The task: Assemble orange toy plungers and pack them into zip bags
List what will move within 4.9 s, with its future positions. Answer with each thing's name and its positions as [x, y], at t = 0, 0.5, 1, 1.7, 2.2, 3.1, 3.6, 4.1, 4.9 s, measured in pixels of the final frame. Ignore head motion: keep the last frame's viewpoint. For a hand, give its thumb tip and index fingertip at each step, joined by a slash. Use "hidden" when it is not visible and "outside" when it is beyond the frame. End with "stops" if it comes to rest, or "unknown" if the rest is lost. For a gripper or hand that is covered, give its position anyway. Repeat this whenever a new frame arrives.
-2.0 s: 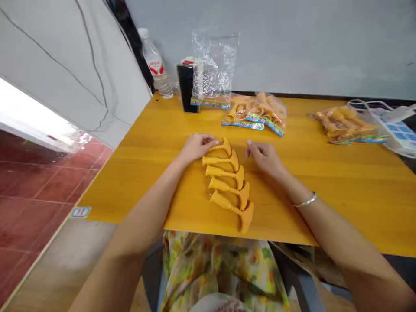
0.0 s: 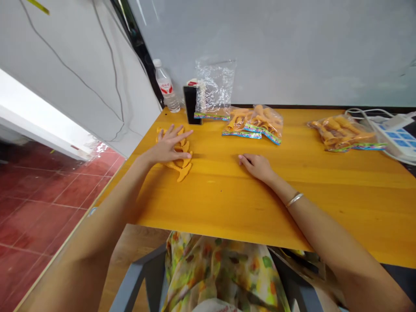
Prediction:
zip bag filled with orange toys: [239, 123] [239, 123] [239, 123] [239, 123] [239, 123] [239, 123] [239, 123] [241, 123] [237, 132]
zip bag filled with orange toys: [266, 122] [266, 122] [266, 122] [272, 124] [284, 128] stops
left hand: [193, 155]/[191, 132] [240, 174]/[241, 156] [239, 173]/[239, 158] stops
right hand: [240, 156]/[240, 165] [256, 148]/[255, 151] [266, 146]/[267, 143] [279, 140]/[288, 136] [293, 140]/[308, 132] [255, 146]/[253, 141] [251, 143]/[250, 138] [249, 145]/[247, 137] [238, 159]/[239, 151]

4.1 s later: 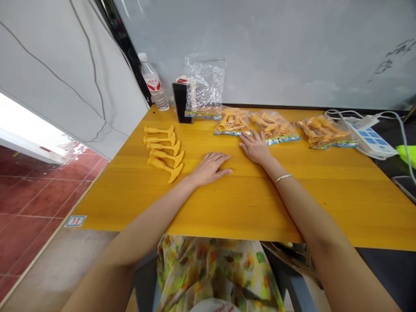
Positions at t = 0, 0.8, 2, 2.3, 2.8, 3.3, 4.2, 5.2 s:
zip bag filled with orange toys: [233, 122] [229, 131] [234, 157] [234, 157] [234, 158] [234, 159] [231, 167] [231, 170]
left hand: [232, 171]/[232, 158] [231, 169]/[231, 156] [215, 154]/[214, 142] [215, 155]/[215, 144] [216, 155]/[216, 146] [216, 156]/[217, 146] [214, 152]/[216, 147] [217, 148]/[212, 145]
right hand: [240, 144]/[239, 136] [230, 158]/[231, 150] [264, 145]/[263, 143] [261, 147]/[257, 147] [259, 147]/[255, 148] [261, 149]/[257, 146] [248, 162]/[246, 161] [242, 160]/[239, 158]

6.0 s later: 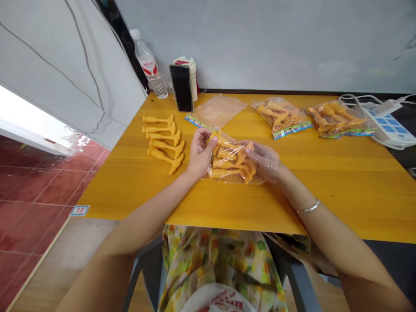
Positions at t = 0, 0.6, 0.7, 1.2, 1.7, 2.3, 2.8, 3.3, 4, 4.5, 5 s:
orange toy plunger: [165, 158] [165, 158] [165, 158] [165, 158] [165, 158] [165, 158] [165, 158] [165, 158] [169, 171] [184, 190] [175, 210]
clear zip bag with colorful header: [216, 112] [216, 112] [216, 112] [216, 112] [216, 112] [214, 114] [222, 120] [92, 170] [91, 199] [103, 196] [97, 206]
zip bag filled with orange toys: [235, 160] [236, 158] [238, 155] [238, 152] [245, 156] [273, 156] [286, 148] stops
left hand: [218, 137]/[211, 135] [208, 127]/[208, 134] [213, 132]/[212, 141] [205, 126]/[204, 137] [212, 136]/[213, 142] [211, 133]/[211, 129] [212, 132]/[220, 134] [75, 220]/[86, 213] [103, 211]/[115, 200] [158, 202]/[151, 192] [135, 196]/[137, 201]

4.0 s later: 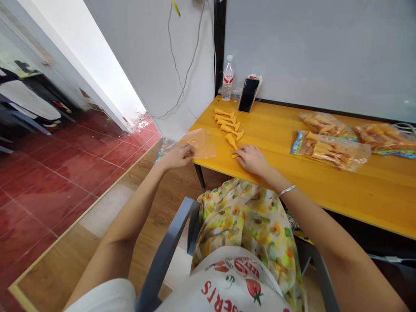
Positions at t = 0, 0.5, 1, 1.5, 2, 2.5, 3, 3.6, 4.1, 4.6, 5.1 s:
orange toy plunger: [232, 131] [232, 131] [232, 131] [232, 131] [232, 131] [232, 131] [232, 131] [231, 131] [260, 154] hidden hidden
orange toy plunger: [233, 144] [248, 154] [246, 160] [236, 160] [232, 161] [233, 162] [202, 166] [198, 163] [202, 160] [215, 165] hidden
clear zip bag with colorful header: [188, 146] [195, 146] [198, 147] [198, 150] [195, 155] [196, 153] [207, 158] [202, 156] [207, 153] [221, 157] [216, 157]
left hand: [190, 156]/[194, 153] [223, 161]/[217, 155] [216, 150]/[216, 154] [221, 152]/[221, 154] [221, 149]/[220, 151] [226, 156]/[226, 158] [237, 155]/[237, 157] [231, 147]/[231, 148] [238, 143]/[237, 145] [255, 155]/[255, 157] [238, 150]/[237, 149]
right hand: [237, 157]/[234, 153] [250, 157]/[251, 156] [254, 159]/[255, 160] [240, 157]/[242, 159] [236, 159]/[239, 161] [235, 157]/[239, 162] [217, 166]/[221, 165] [239, 141]/[234, 138] [275, 146]/[269, 151] unknown

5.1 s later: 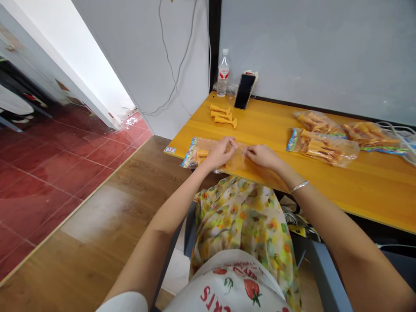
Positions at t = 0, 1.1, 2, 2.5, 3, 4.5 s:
orange toy plunger: [226, 120] [234, 130] [254, 155] hidden hidden hidden
clear zip bag with colorful header: [213, 155] [209, 152] [209, 151] [212, 150] [211, 147] [232, 142]
left hand: [236, 147]/[235, 146] [235, 151]/[235, 154] [240, 147]/[243, 148] [243, 149]/[247, 150] [239, 145]/[242, 143] [223, 139]/[222, 126]
right hand: [245, 151]/[245, 154] [245, 141]/[239, 132] [254, 145]/[249, 151] [224, 145]/[226, 151] [219, 149]/[219, 144] [230, 119]/[230, 117]

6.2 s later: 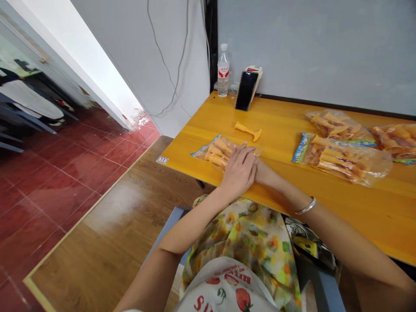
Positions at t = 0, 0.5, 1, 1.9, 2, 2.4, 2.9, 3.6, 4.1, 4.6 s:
orange toy plunger: [248, 131] [248, 131] [248, 131] [248, 131] [248, 131] [248, 131] [251, 133] [277, 165] hidden hidden
orange toy plunger: hidden [291, 169] [259, 170] hidden hidden hidden hidden hidden hidden hidden
clear zip bag with colorful header: [224, 154] [224, 156] [216, 155] [215, 167] [215, 169] [221, 169] [216, 161] [209, 161] [216, 169] [215, 173]
left hand: [253, 161]/[258, 161] [244, 168]/[242, 168] [234, 170]/[236, 167] [245, 179]/[246, 179] [248, 181]/[247, 179] [216, 167]/[218, 159] [212, 159]/[212, 150] [239, 160]/[242, 161] [250, 178]/[258, 174] [252, 184]/[245, 173]
right hand: [237, 164]/[229, 160] [293, 173]/[292, 166] [274, 167]/[261, 160] [234, 177]/[228, 170] [229, 180]/[222, 176] [256, 150]/[252, 150] [253, 138]/[255, 126] [291, 154]/[289, 157] unknown

